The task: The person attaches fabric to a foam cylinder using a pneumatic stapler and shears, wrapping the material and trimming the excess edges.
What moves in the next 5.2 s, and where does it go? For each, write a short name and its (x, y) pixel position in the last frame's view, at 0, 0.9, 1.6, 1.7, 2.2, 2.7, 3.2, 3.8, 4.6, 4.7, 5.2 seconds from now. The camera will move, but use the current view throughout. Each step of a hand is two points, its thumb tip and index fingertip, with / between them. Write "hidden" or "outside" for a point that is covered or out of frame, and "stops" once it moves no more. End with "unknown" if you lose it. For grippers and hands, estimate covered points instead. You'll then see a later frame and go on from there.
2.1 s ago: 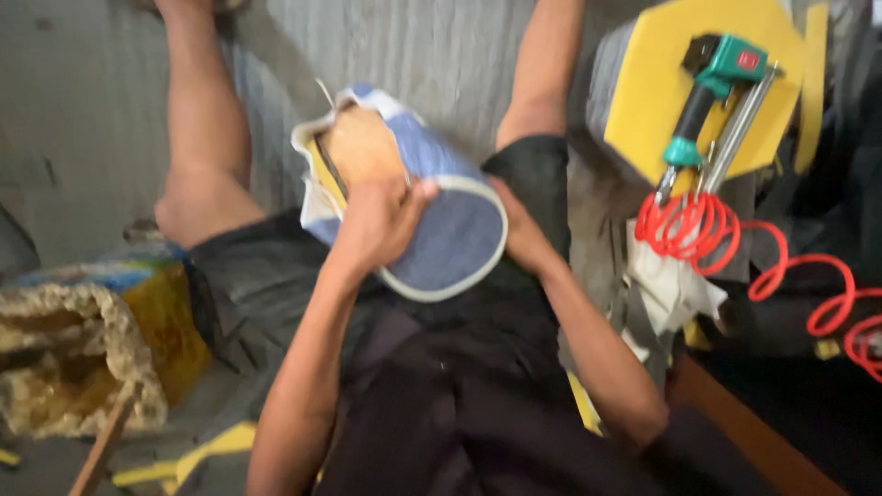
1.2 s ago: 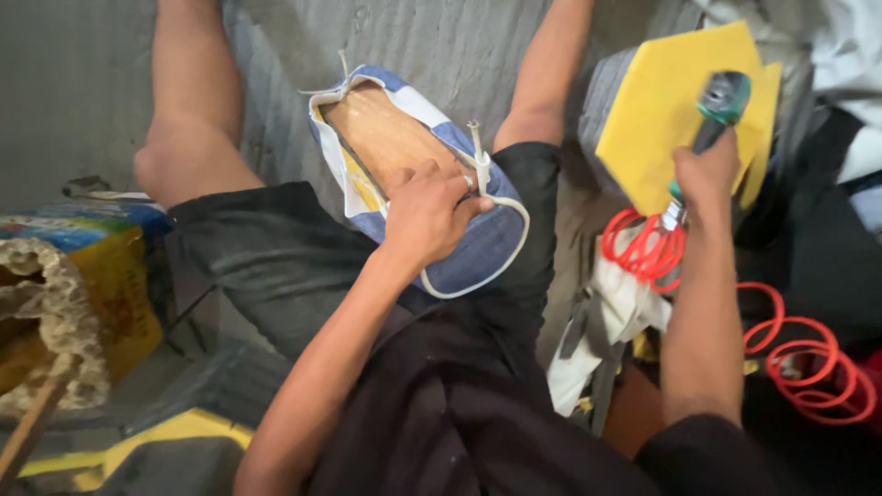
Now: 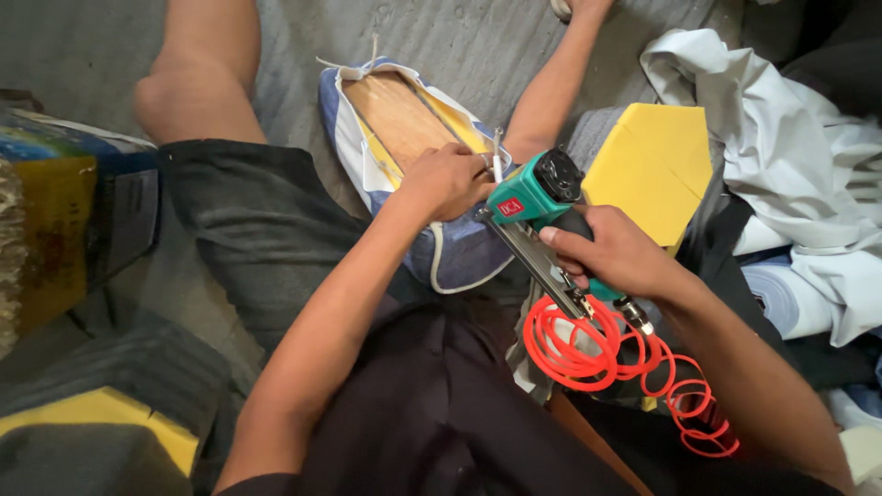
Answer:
blue and white fabric-covered foam cylinder: (418, 169) (437, 175) (475, 169) (467, 172) (461, 173) (444, 176) (434, 172) (430, 171) (455, 170) (458, 167) (463, 155)
green pneumatic stapler with red coiled hose: (554, 227) (670, 182) (666, 201) (666, 203) (657, 202) (620, 191) (570, 184) (544, 184) (659, 218) (661, 208) (666, 214)
left hand: (498, 185)/(489, 171) (499, 185)/(484, 180) (472, 174)/(478, 161) (475, 177)/(469, 183) (453, 168)/(449, 201) (455, 175)/(445, 206) (462, 183)/(446, 207) (468, 182)/(452, 203) (431, 225)/(433, 197) (443, 214)/(447, 195) (505, 176)/(504, 173)
right hand: (544, 237)/(571, 262) (649, 206)/(688, 178) (621, 218)/(673, 196) (622, 219)/(674, 196) (627, 219)/(679, 197) (612, 214)/(608, 193) (567, 212)/(568, 198) (549, 211)/(569, 199) (631, 239)/(674, 214) (621, 230)/(657, 203) (545, 178)/(532, 142)

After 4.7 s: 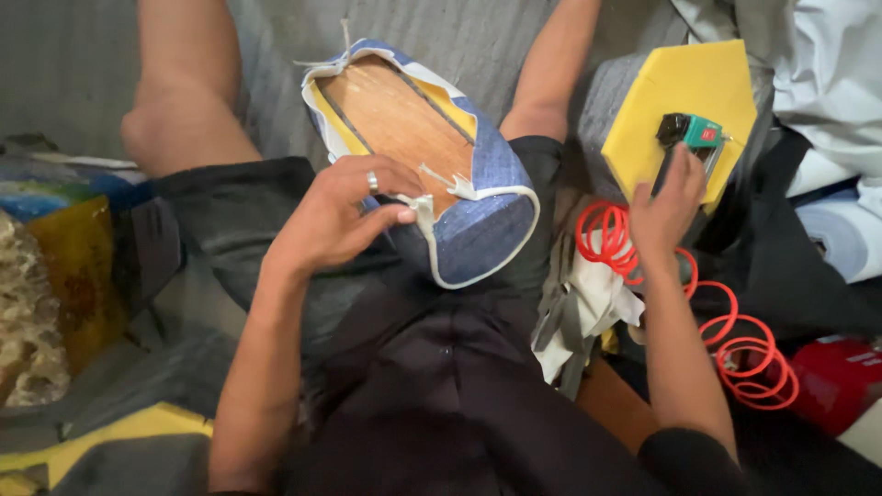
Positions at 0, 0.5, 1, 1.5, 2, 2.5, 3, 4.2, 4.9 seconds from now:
blue and white fabric-covered foam cylinder: (422, 161) (433, 143) (451, 122) (436, 124) (441, 141) (453, 139) (442, 145) (452, 139) (448, 157)
green pneumatic stapler with red coiled hose: (685, 154) (691, 160) (691, 160) (691, 160) (691, 160) (691, 160) (691, 160) (489, 272) (482, 272)
left hand: (414, 217)/(415, 194) (483, 158)/(483, 154) (432, 156)/(434, 166) (394, 134)/(386, 143) (386, 149)/(377, 152) (405, 176)/(397, 177) (395, 180)/(386, 179) (461, 159)/(442, 164) (474, 186)/(449, 189)
right hand: (640, 185)/(679, 150) (528, 154)/(513, 111) (421, 61)/(398, 61) (508, 126)/(502, 87) (550, 140)/(506, 95) (527, 102)/(498, 67) (531, 121)/(515, 88) (480, 316)/(505, 258) (483, 316)/(503, 265)

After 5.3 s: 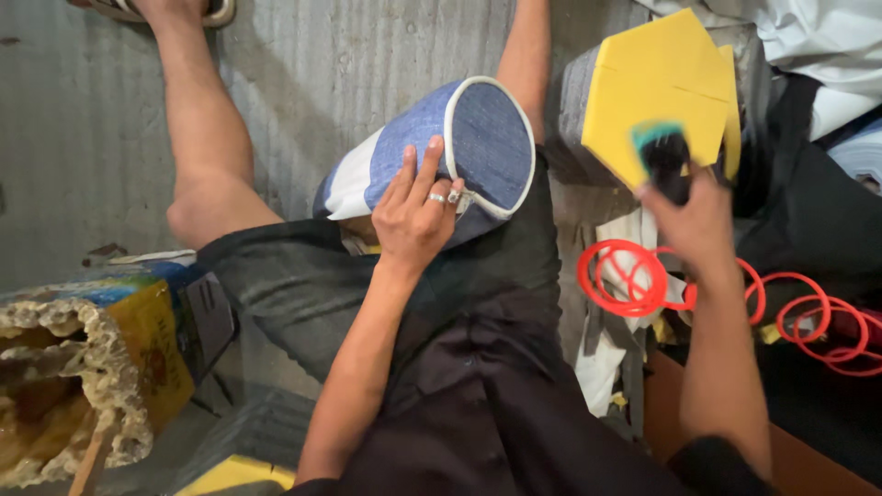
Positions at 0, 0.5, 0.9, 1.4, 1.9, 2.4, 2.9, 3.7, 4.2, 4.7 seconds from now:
blue and white fabric-covered foam cylinder: (431, 165) (447, 162) (451, 168) (449, 180) (410, 74) (410, 64) (414, 96) (425, 111) (427, 125) (425, 136)
green pneumatic stapler with red coiled hose: (666, 165) (686, 106) (679, 89) stops
left hand: (456, 177)/(441, 186) (442, 181)/(431, 193) (450, 208)/(439, 215) (376, 217)/(385, 207) (378, 136)/(382, 126) (385, 84)/(392, 101) (364, 69)/(377, 97) (387, 100)/(398, 127) (387, 108)/(397, 131) (378, 101)/(384, 122)
right hand: (640, 196)/(672, 173) (637, 143)/(674, 100) (537, 129)/(531, 97) (535, 121)/(522, 104) (502, 159)/(508, 134) (438, 139)/(427, 96) outside/(430, 3) (442, 16)/(436, 19) (438, 18)/(433, 22) (463, 66)/(459, 92)

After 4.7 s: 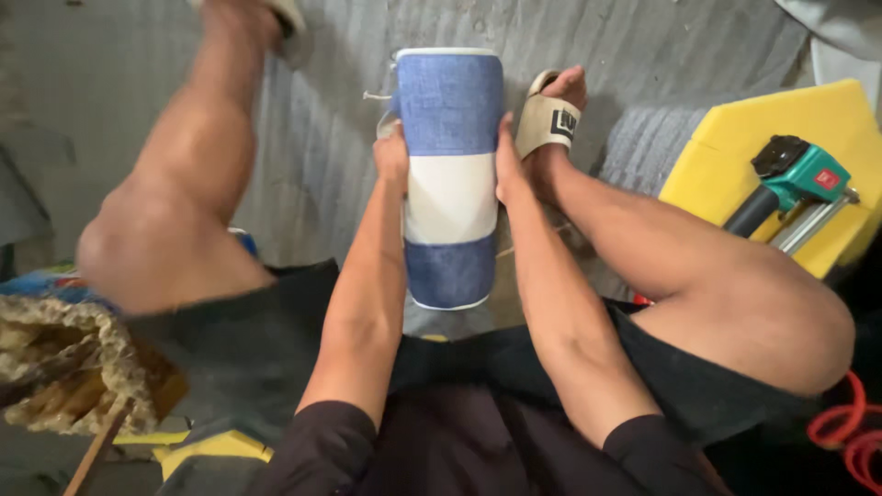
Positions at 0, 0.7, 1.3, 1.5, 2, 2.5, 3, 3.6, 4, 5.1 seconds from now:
blue and white fabric-covered foam cylinder: (449, 176) (460, 153) (450, 153) (462, 146) (475, 126) (477, 130) (475, 145) (473, 143) (476, 142) (493, 105)
left hand: (399, 119)/(404, 140) (406, 92)/(411, 119) (396, 108)/(404, 131) (401, 108)/(406, 136) (420, 90)/(431, 120) (419, 96)/(424, 123) (418, 93)/(425, 120) (425, 84)/(433, 113) (428, 83)/(436, 112) (439, 32)/(450, 72)
right hand: (514, 112)/(502, 123) (520, 105)/(516, 116) (525, 70)/(501, 83) (542, 57)/(528, 43) (542, 31)/outside (549, 41)/(551, 7) (543, 47)/(544, 18) (532, 60)/(546, 47) (531, 55)/(547, 43) outside/(567, 2)

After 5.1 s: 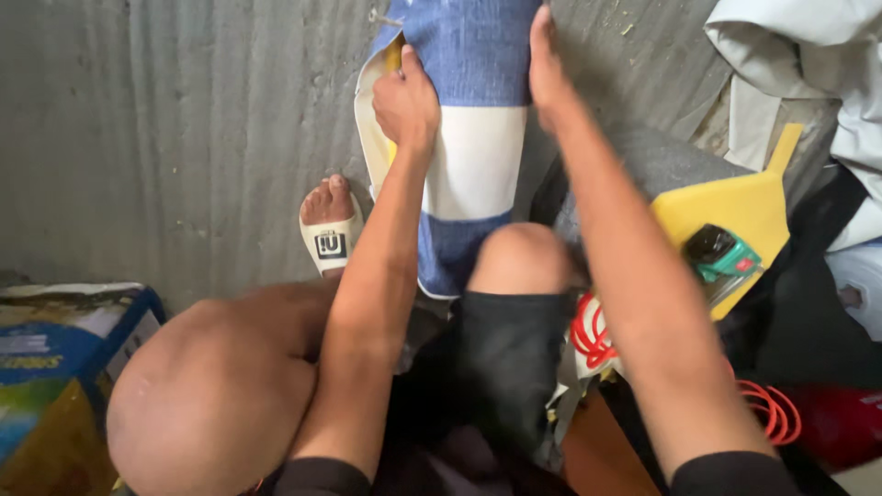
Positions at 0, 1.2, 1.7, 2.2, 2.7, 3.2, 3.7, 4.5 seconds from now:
blue and white fabric-covered foam cylinder: (462, 127) (461, 75) (466, 124) (465, 109) (445, 84) (447, 84) (440, 87) (446, 78)
green pneumatic stapler with red coiled hose: (717, 265) (717, 265) (717, 265) (727, 281) (415, 29) (333, 50) outside outside
left hand: (404, 51)/(415, 90) (396, 35)/(404, 86) (399, 55)/(405, 95) (400, 28)/(415, 76) outside/(419, 46) outside/(427, 43) outside/(424, 44) outside
right hand: (538, 23)/(534, 18) outside (628, 138)/(652, 108) (702, 282)/(737, 262) (429, 59)/(489, 59) (360, 76)/(409, 50) outside (612, 31)/(620, 35)

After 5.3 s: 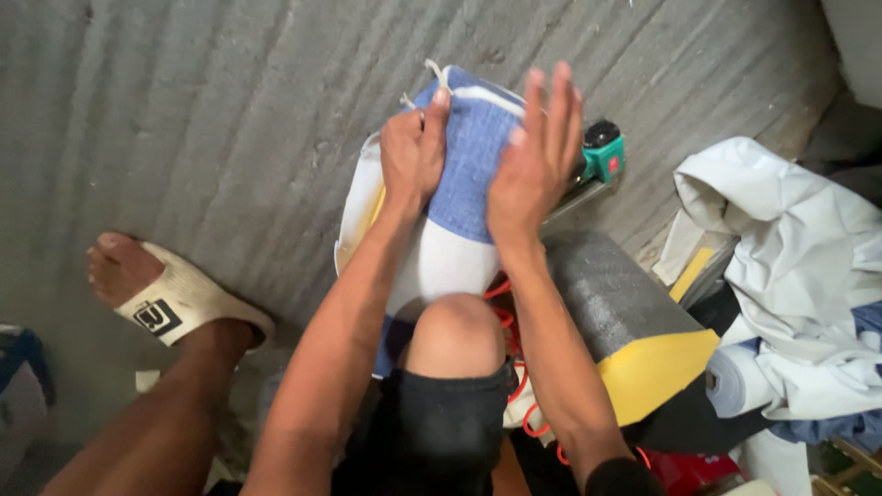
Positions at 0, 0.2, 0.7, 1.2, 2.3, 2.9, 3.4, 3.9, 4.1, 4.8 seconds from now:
blue and white fabric-covered foam cylinder: (448, 214) (451, 223) (446, 202) (455, 204) (474, 210) (460, 194) (481, 165) (495, 139) (474, 135) (465, 113)
green pneumatic stapler with red coiled hose: (590, 165) (590, 165) (595, 161) (664, 141) (435, 132) (714, 30) (578, 150) stops
left hand: (442, 98)/(429, 147) (440, 99)/(432, 132) (450, 91)/(443, 133) (470, 88)/(464, 127) (479, 91)/(477, 94) (482, 64)/(465, 99) (461, 88)/(453, 101) (457, 67)/(455, 56) (421, 129)/(414, 146) (382, 149)/(383, 185)
right hand: (523, 129)/(540, 76) (437, 109)/(442, 58) (571, 176)/(591, 166) (647, 145)/(655, 171) (448, 172)/(494, 150) (656, 73)/(709, 17) (588, 156)/(573, 137) (587, 133)/(572, 102) (535, 118)/(577, 79) (536, 119)/(507, 100)

